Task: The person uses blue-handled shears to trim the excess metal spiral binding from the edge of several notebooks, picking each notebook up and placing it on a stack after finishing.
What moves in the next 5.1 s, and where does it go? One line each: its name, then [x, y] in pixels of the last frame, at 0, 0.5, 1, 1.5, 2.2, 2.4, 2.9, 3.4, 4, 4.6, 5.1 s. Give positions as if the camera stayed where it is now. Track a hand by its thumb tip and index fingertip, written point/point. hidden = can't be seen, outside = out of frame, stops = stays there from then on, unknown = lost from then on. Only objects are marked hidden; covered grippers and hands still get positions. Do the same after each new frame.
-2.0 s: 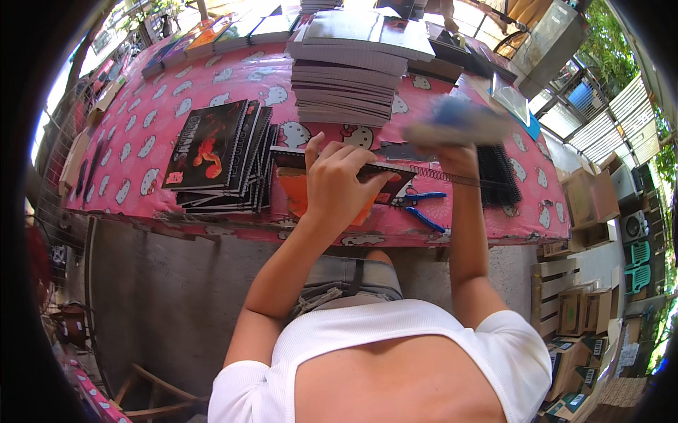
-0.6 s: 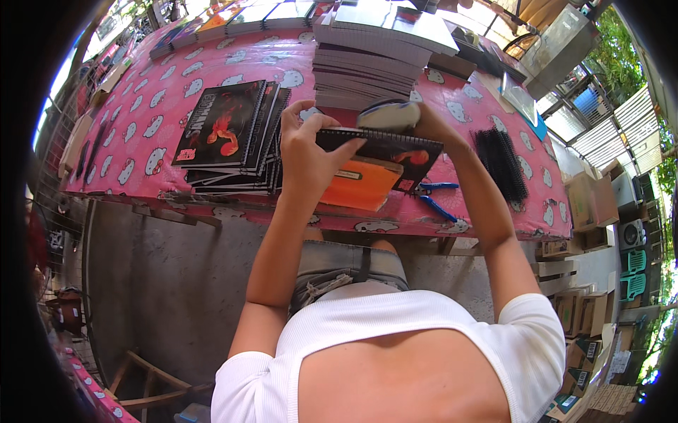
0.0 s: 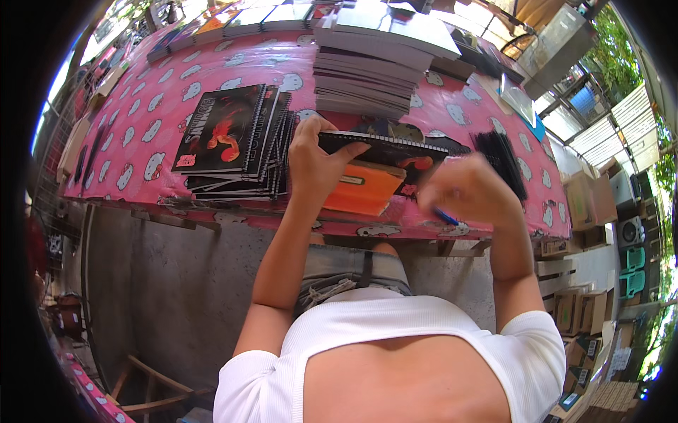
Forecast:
black spiral notebook: [390, 157] [375, 156] [384, 154] [410, 163] [396, 161] [395, 160] [382, 156] [350, 115] [337, 152] [226, 129] [226, 128]
black spiral notebook: hidden hidden hidden hidden hidden hidden hidden hidden hidden [397, 21] [366, 73]
blue-handled shears: [443, 215] [443, 215] [443, 215] [443, 215] [443, 215] [443, 215] [443, 215] [443, 215] [415, 222] [446, 181] [446, 181]
blue rubber slipper: [390, 130] [390, 130] [390, 130] [395, 130] [401, 122] [386, 120] [387, 90] [397, 128] stops
black spiral coil: [400, 142] [368, 136] [404, 141] [434, 149] [415, 147] [410, 146] [388, 137] [393, 92] [393, 164] [191, 128] hidden
left hand: [363, 145]/[332, 134] [367, 147]/[338, 138] [367, 147]/[336, 137] [388, 158]/[371, 134] [373, 149]/[354, 132] [355, 144]/[335, 118] [322, 142]/[309, 122] [310, 99]/[299, 96] [373, 197]/[369, 195] [183, 151]/[176, 171] [267, 87]/[296, 83]
right hand: [429, 199]/[419, 170] [368, 139]/[426, 75] [375, 174]/[427, 111] [415, 151]/[412, 135] [416, 134]/[406, 105] [405, 137]/[395, 107] [379, 121]/[363, 98] [432, 190]/[443, 161] [411, 227]/[416, 200] [434, 127]/[444, 105] [381, 111]/[381, 99]

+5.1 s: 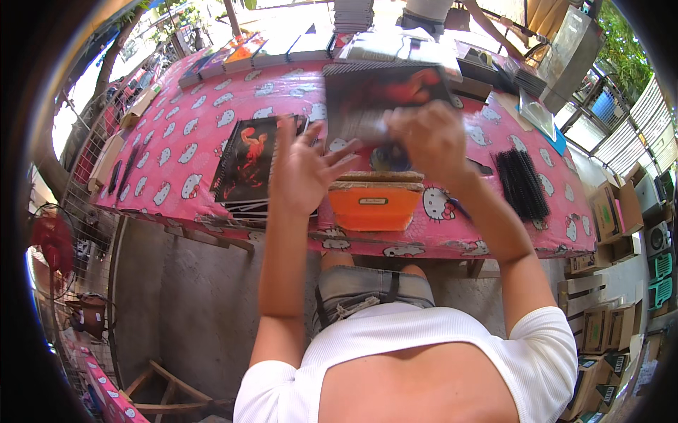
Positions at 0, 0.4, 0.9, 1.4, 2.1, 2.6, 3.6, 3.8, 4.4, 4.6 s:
black spiral notebook: [381, 106] [410, 135] [393, 176] [403, 171] [360, 167] [357, 168] [356, 167] [350, 172] [422, 180] [422, 182]
blue rubber slipper: [392, 158] [392, 158] [392, 158] [392, 158] [392, 158] [392, 158] [392, 158] [392, 158] [407, 149] [498, 140]
black spiral coil: hidden hidden hidden hidden [467, 181] [459, 179] [451, 177] [458, 185] [469, 181] [477, 188]
left hand: [296, 121]/[321, 116] [360, 136]/[350, 115] [350, 174]/[316, 154] [368, 146]/[325, 122] [437, 179]/[432, 170] [437, 180]/[432, 172] [431, 183]/[423, 170] [430, 184]/[421, 159] [431, 183]/[418, 160] [431, 183]/[415, 170]
right hand: [399, 139]/[398, 128] [443, 174]/[448, 165] [429, 204]/[434, 178] [504, 164]/[508, 160] [455, 180]/[455, 167] [456, 181]/[452, 172] [450, 178]/[451, 169] [453, 211]/[452, 201] [424, 171]/[424, 155] [451, 158]/[458, 137]

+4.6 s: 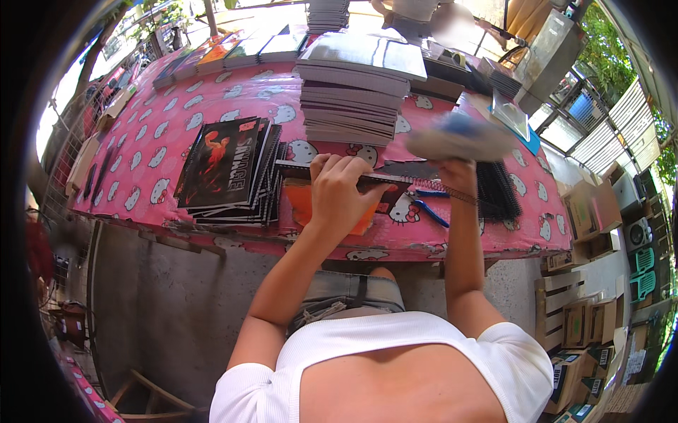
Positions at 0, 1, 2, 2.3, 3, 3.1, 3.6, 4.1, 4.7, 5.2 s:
black spiral notebook: [376, 185] [364, 176] [349, 175] [318, 156] [315, 179] [315, 179] [269, 128] [225, 171] [220, 164] [220, 164]
black spiral notebook: [362, 53] [362, 53] [362, 53] [362, 53] [362, 53] [362, 53] [362, 53] [362, 54] [375, 136] [348, 179]
blue-handled shears: [426, 203] [426, 203] [426, 203] [426, 203] [380, 232] [382, 235] [422, 195] [427, 207] stops
blue rubber slipper: [460, 139] [385, 130] [355, 147] [361, 152] [373, 161] stops
black spiral coil: [434, 188] [374, 162] [355, 161] [341, 133] [360, 183] [361, 183] [271, 103] hidden hidden hidden
left hand: [386, 185]/[368, 173] [346, 168]/[325, 153] [299, 165]/[294, 147] [296, 132]/[278, 122] [347, 220]/[344, 214] [345, 222]/[345, 214] [216, 137]/[200, 136] [243, 120]/[234, 101] [322, 146]/[317, 127] [301, 176]/[271, 142]
right hand: [410, 158]/[418, 137] [389, 132]/[386, 117] [358, 162]/[368, 141] [408, 190]/[417, 160] [390, 250]/[393, 215] [388, 250]/[391, 216] [415, 216]/[426, 194] [371, 77]/[368, 58] [418, 169]/[421, 151] [384, 215]/[390, 191]

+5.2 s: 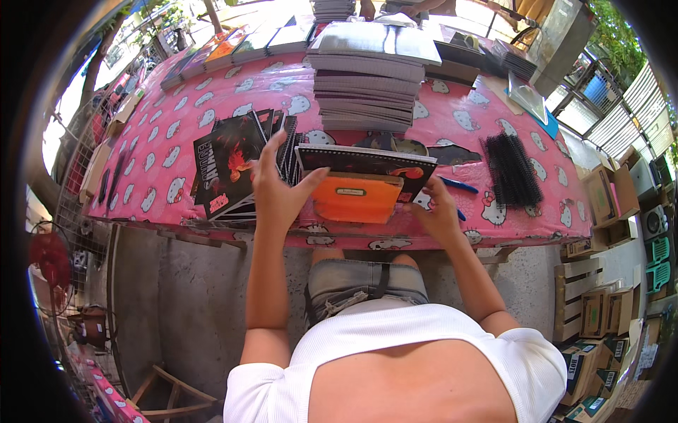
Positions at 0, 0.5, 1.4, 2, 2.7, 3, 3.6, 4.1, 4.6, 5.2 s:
black spiral notebook: [369, 167] [363, 157] [404, 180] [395, 179] [334, 160] [326, 161] [332, 177] [327, 170] [326, 163] [318, 167]
black spiral coil: hidden hidden hidden [475, 154] [441, 160] [443, 162] [442, 186] [442, 177] [443, 168] [443, 170]
left hand: [320, 167]/[287, 133] [276, 138]/[261, 114] [376, 151]/[357, 127] [407, 159]/[407, 146] [409, 160]/[402, 149] [410, 162]/[403, 153] [400, 199]/[404, 194] [414, 182]/[409, 169] [407, 170]/[399, 161] [403, 174]/[391, 162]
right hand: [407, 203]/[412, 178] [483, 152]/[488, 151] [412, 179]/[417, 141] [428, 150]/[430, 145] [427, 159]/[421, 152] [429, 162]/[424, 155] [428, 191]/[422, 184] [431, 182]/[431, 174] [425, 176]/[426, 157] [427, 228]/[424, 209]

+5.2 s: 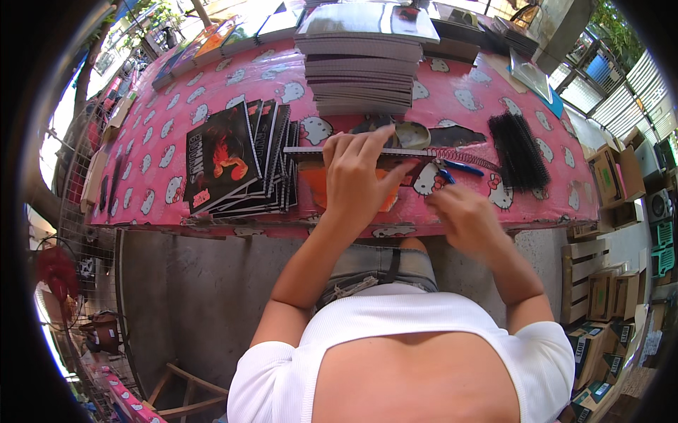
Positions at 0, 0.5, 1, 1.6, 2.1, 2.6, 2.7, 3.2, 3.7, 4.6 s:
black spiral notebook: [318, 155] [394, 157] [381, 154] [375, 153] [373, 148] [381, 149] [371, 140] [344, 165] [345, 165] [359, 157]
blue rubber slipper: [397, 134] [486, 104] [432, 118] [413, 91] [347, 112] [436, 142] stops
black spiral coil: [450, 155] [460, 151] [429, 150] [406, 139] [374, 134] [385, 134] [386, 122] [405, 161] [396, 177] [407, 169]
left hand: [408, 161]/[394, 147] [408, 154]/[389, 144] [406, 156]/[379, 113] [335, 144]/[312, 124] [323, 144]/[297, 125] [326, 136]/[317, 126] [340, 116]/[320, 103] [393, 221]/[387, 212] [376, 219]/[361, 221] [393, 214]/[385, 202]
right hand: [434, 215]/[430, 196] [438, 138]/[434, 105] [428, 134]/[421, 104] [406, 124]/[386, 93] [369, 125]/[346, 101] [425, 149]/[428, 128] [431, 161]/[436, 140] [412, 191]/[402, 176] [395, 196]/[378, 186] [436, 176]/[451, 143]

